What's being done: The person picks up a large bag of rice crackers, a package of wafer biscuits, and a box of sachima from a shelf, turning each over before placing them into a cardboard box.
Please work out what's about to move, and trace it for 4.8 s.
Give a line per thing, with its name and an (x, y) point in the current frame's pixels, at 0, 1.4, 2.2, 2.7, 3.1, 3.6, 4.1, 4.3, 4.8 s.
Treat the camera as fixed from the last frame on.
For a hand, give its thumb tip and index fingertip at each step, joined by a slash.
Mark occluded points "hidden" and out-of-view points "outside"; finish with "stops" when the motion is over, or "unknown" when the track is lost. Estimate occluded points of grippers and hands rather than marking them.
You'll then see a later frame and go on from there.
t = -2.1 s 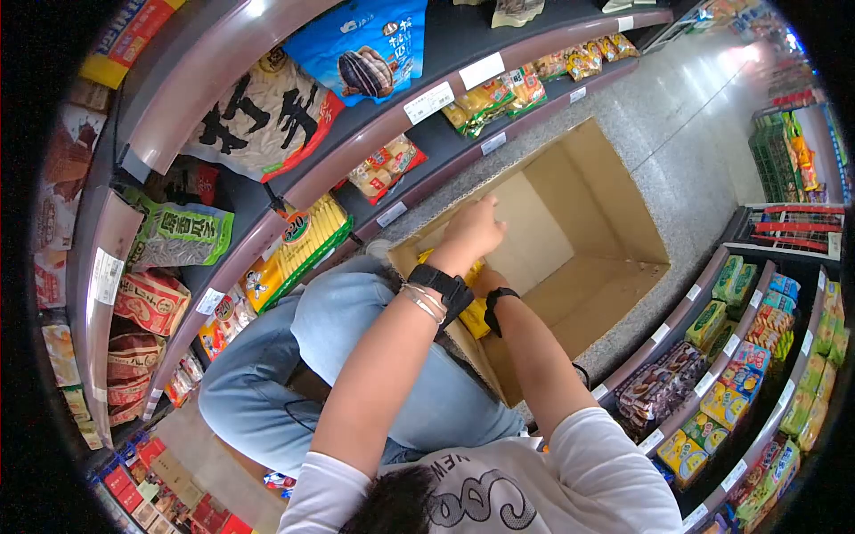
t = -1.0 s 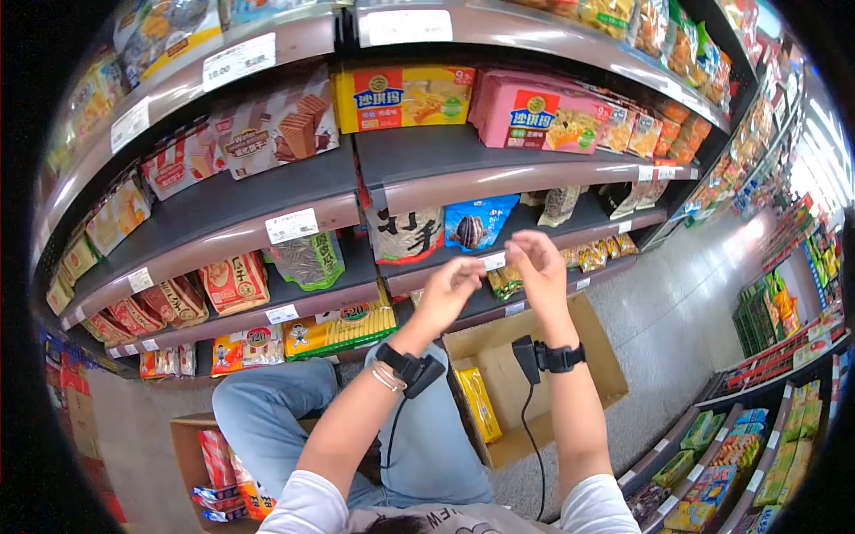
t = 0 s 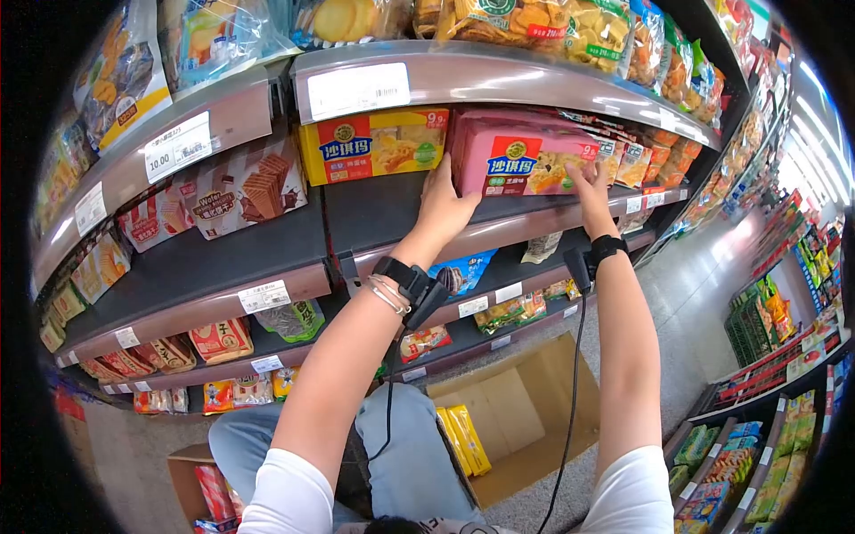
pink sachima package: (529, 162) (409, 441) (368, 456) (369, 464) (369, 455) (382, 448) (480, 417) (505, 417) (508, 403)
left hand: (475, 192)/(445, 152) (352, 436)/(336, 393) (297, 437)/(318, 424) (332, 467)/(310, 428) (327, 460)/(306, 416) (334, 442)/(320, 402) (455, 432)/(462, 391) (487, 428)/(506, 394) (506, 402)/(503, 386)
right hand: (571, 164)/(586, 156) (492, 432)/(495, 416) (470, 437)/(451, 416) (432, 474)/(441, 435) (431, 470)/(446, 428) (449, 449)/(462, 414) (517, 436)/(535, 397) (519, 440)/(527, 410) (516, 426)/(524, 409)

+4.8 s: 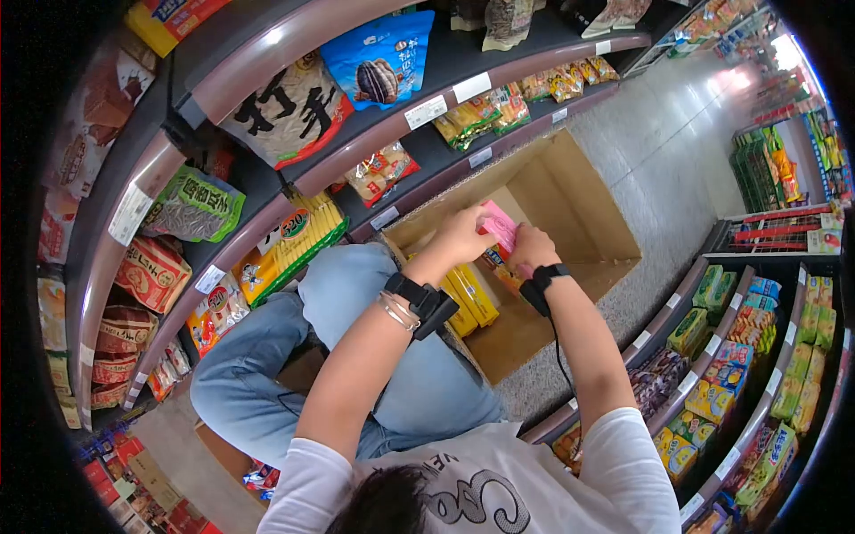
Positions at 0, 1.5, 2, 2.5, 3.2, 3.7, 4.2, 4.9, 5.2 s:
pink sachima package: (500, 235) (489, 278) stops
pink sachima package: outside outside outside outside outside outside outside (309, 279) (304, 326)
left hand: (496, 235)/(488, 212) (468, 212)/(466, 203) (444, 167)/(452, 154) outside outside outside unknown
right hand: (516, 264)/(523, 240) (510, 210)/(505, 211) (513, 88)/(505, 72) outside unknown

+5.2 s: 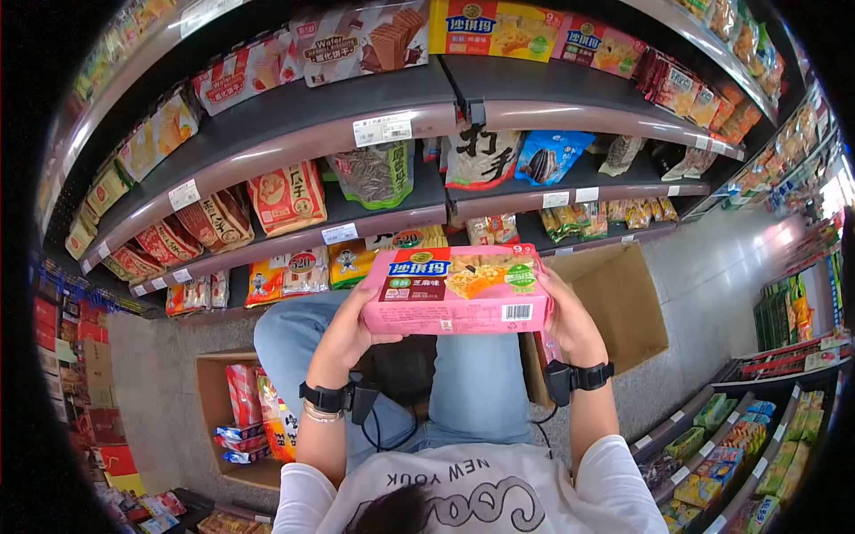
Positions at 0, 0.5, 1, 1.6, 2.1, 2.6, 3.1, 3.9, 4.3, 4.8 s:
pink sachima package: (456, 290) (438, 285) (438, 297) (428, 298) (440, 287) (450, 294) (493, 270) (602, 288) (590, 302) (563, 329)
left hand: (371, 287)/(386, 277) (364, 309)/(373, 287) (389, 323)/(367, 278) (365, 266)/(382, 256) (371, 278)/(373, 261) (373, 287)/(383, 262) (455, 275)/(439, 233) (598, 295)/(601, 264) (586, 279)/(584, 273) (592, 265)/(591, 263)
right hand: (545, 273)/(528, 263) (526, 294)/(517, 269) (499, 323)/(517, 263) (456, 338)/(484, 259) (503, 276)/(518, 242) (514, 263)/(515, 248) (552, 278)/(585, 230) (605, 316)/(612, 287) (598, 312)/(608, 303) (562, 328)/(574, 319)

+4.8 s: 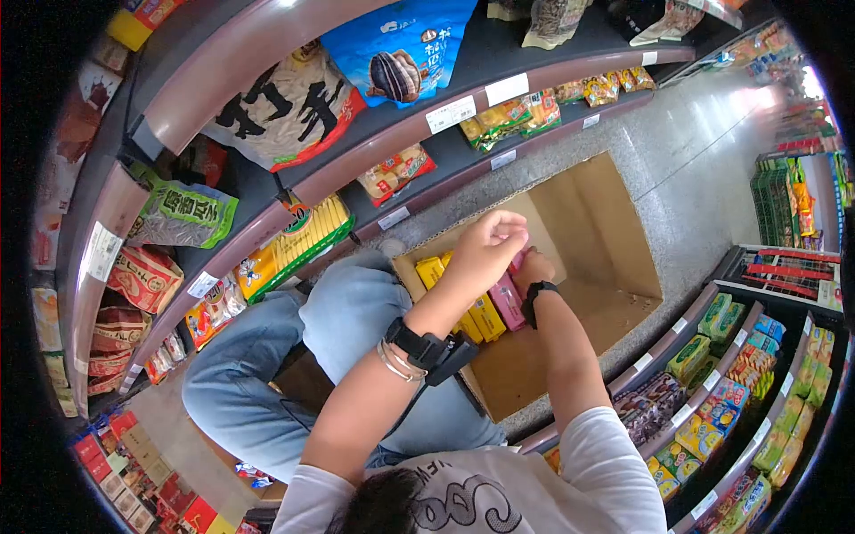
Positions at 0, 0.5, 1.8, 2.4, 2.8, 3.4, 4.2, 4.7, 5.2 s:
pink sachima package: (520, 270) (513, 271) (513, 293) (514, 272) (526, 293) stops
open cardboard box with sachima packs: (545, 278) (545, 278) (545, 278) (545, 278) (545, 278) (551, 293) (563, 275) (569, 275) (550, 286)
left hand: (525, 236)/(524, 224) (526, 234)/(525, 221) (527, 230)/(526, 222) (525, 227)/(525, 219) (512, 229)/(510, 206) (470, 228)/(466, 209) (474, 229)/(473, 223) (485, 234)/(487, 222) (461, 243)/(464, 232)
right hand: (516, 270)/(532, 254) (499, 273)/(516, 258) (508, 277)/(519, 254) (513, 260)/(525, 249) (596, 226)/(586, 216) (599, 345)/(631, 337) (602, 333)/(641, 307) (611, 324)/(646, 294) (603, 321)/(640, 289)

